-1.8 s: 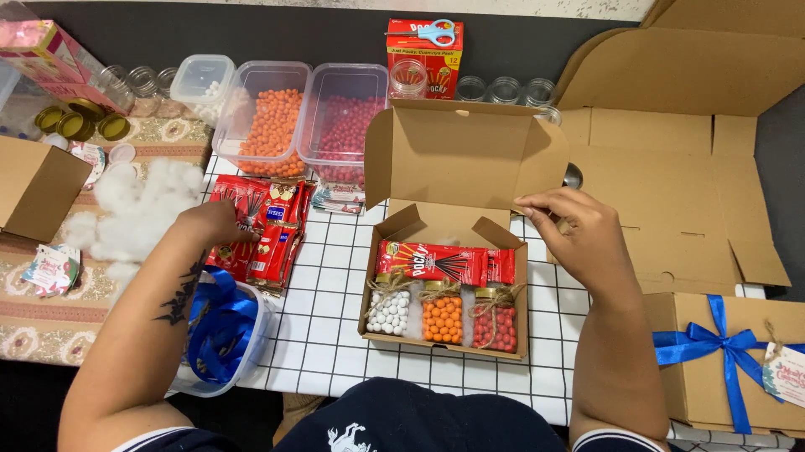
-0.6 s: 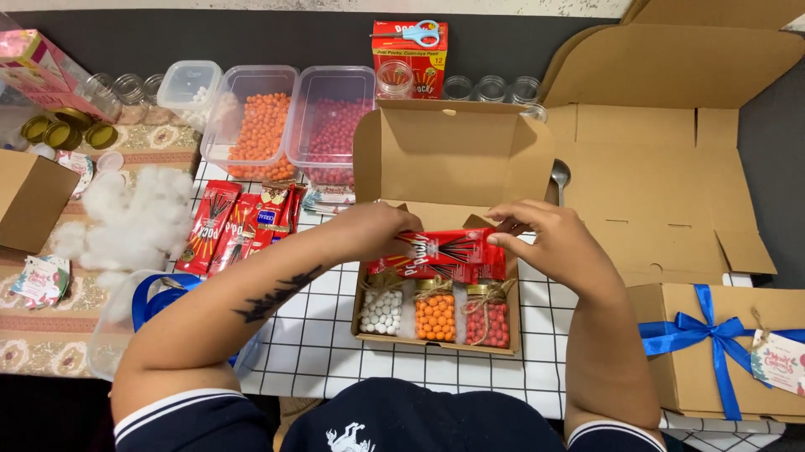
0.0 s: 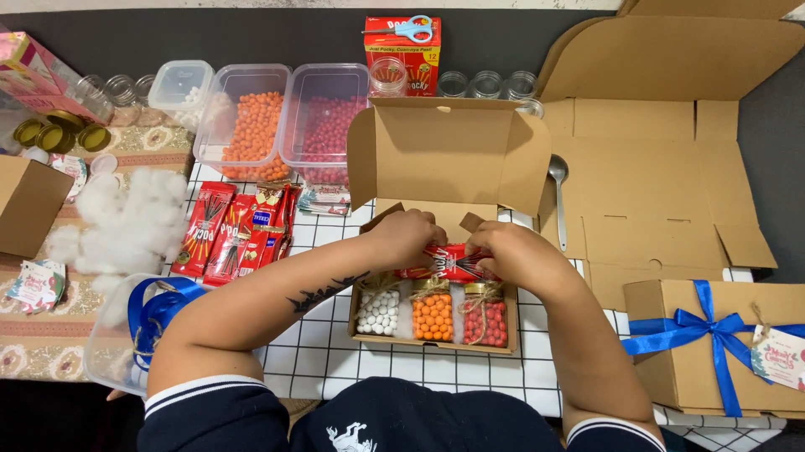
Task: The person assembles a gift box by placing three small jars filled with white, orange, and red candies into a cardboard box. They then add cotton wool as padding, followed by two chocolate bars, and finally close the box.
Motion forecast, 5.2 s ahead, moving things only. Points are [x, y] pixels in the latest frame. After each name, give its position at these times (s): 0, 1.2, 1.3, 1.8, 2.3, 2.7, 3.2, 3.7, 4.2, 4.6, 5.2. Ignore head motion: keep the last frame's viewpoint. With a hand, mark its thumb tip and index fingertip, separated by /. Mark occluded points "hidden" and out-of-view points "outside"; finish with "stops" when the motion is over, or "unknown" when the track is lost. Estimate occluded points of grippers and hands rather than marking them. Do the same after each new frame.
red cereal chocolate bar: [265, 212] [265, 212] [265, 212] [263, 209] [255, 202] [309, 216] [395, 259] stops
red cereal chocolate bar: [262, 250] [262, 250] [262, 250] [262, 250] [262, 250] [262, 250] [262, 250] [262, 250] [263, 259] [264, 264] [292, 234]
left hand: [432, 269]/[438, 246] [300, 228]/[296, 221] [272, 219]/[261, 207] [277, 227]/[245, 206] [245, 212]/[231, 199] [302, 230]/[302, 214] [388, 253]/[389, 241] [376, 246]/[388, 240] [322, 234]/[318, 222] [284, 275]/[250, 254] [308, 239]/[296, 201]
right hand: [481, 269]/[477, 257] [497, 231]/[496, 221] [503, 226]/[501, 216] [501, 224]/[500, 217] [501, 222]/[499, 214] [456, 239]/[454, 199] [424, 253]/[418, 240] [422, 258]/[417, 256] [442, 239]/[432, 233] [477, 212]/[467, 209] [476, 215]/[472, 203]

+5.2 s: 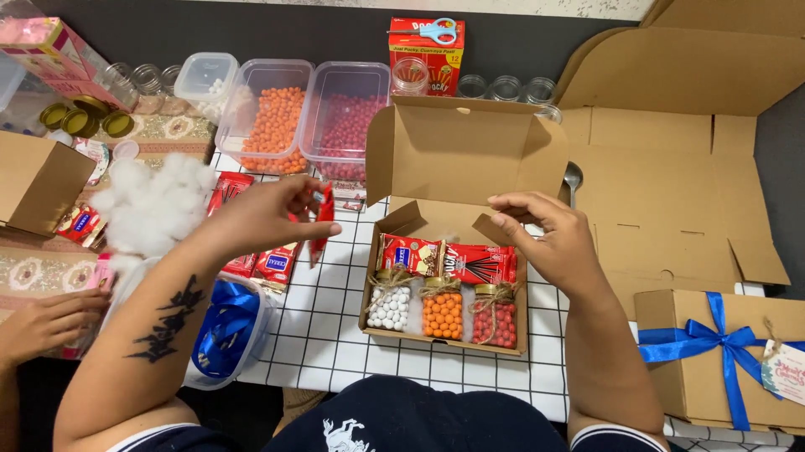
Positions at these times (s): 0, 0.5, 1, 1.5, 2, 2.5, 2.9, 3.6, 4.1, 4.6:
red cereal chocolate bar: [322, 223] [462, 244] [477, 253] [473, 263] [474, 266] [484, 265] stops
red cereal chocolate bar: [292, 201] [292, 201] [292, 201] [292, 201] [292, 201] [280, 204] [347, 202] [447, 261] stops
left hand: [329, 232]/[317, 194] [459, 276]/[460, 219] [355, 219]/[350, 193] [280, 246]/[267, 233] [305, 231]/[273, 215] [277, 224]/[265, 222] [307, 214]/[316, 200] [419, 248]/[423, 237] [411, 232]/[400, 220] [393, 128]/[371, 126]
right hand: [497, 216]/[493, 204] [460, 280]/[463, 224] [496, 275]/[480, 242] [481, 286]/[477, 262] [491, 249]/[489, 249] [497, 247]/[495, 245] [491, 232]/[486, 215] [474, 251]/[470, 245] [497, 226]/[495, 221] [555, 205]/[566, 197]

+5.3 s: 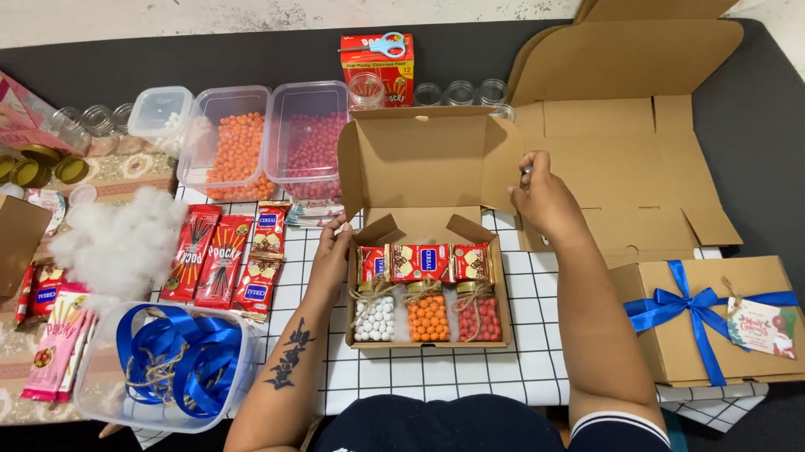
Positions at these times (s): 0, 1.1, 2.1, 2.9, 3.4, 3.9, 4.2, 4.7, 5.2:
cardboard gift box with hinged lid: [428, 256] [425, 254] [428, 260] [429, 267] [433, 287] [428, 294] [427, 298] [423, 291] [423, 291]
left hand: [349, 226]/[348, 216] [355, 228]/[332, 196] [334, 258]/[348, 212] [329, 249]/[350, 217] [341, 248]/[359, 245] [343, 265]/[370, 250] [363, 343]/[357, 299] [370, 345]/[365, 322] [364, 333]/[359, 347]
right hand: [513, 193]/[528, 168] [510, 221]/[501, 212] [530, 245]/[497, 223] [507, 247]/[500, 221] [489, 240]/[497, 235] [529, 268]/[492, 249] [490, 344]/[490, 294] [486, 339]/[485, 313] [492, 352]/[482, 323]

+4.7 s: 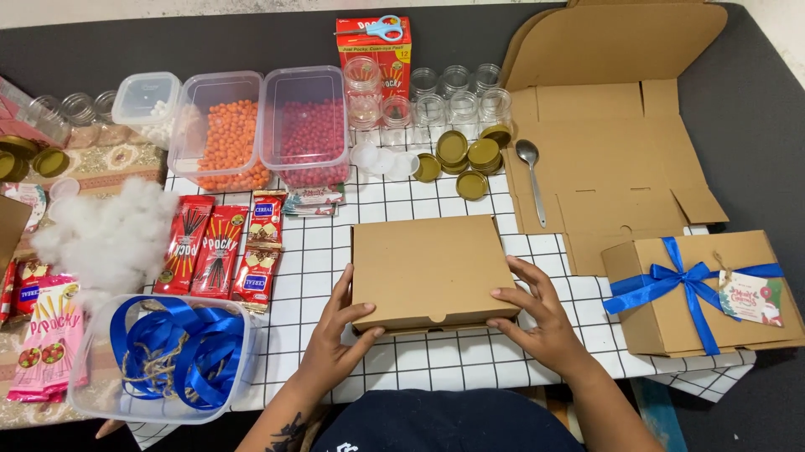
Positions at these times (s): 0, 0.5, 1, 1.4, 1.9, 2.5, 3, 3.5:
blue satin ribbon piece: hidden hidden hidden hidden hidden [162, 334] [165, 299] [345, 329]
left hand: [379, 332]/[374, 308] [371, 320]/[366, 334] [369, 316]/[347, 267] [377, 320]/[349, 270] [398, 343]/[382, 280] [183, 332]/[166, 323] [178, 310]/[179, 304] [347, 347]/[346, 344]
right hand: [493, 322]/[493, 295] [500, 334]/[489, 306] [469, 344]/[485, 272] [479, 327]/[481, 273] [477, 328]/[478, 276] [517, 303]/[504, 260] [511, 285]/[511, 268] [365, 348]/[346, 283]

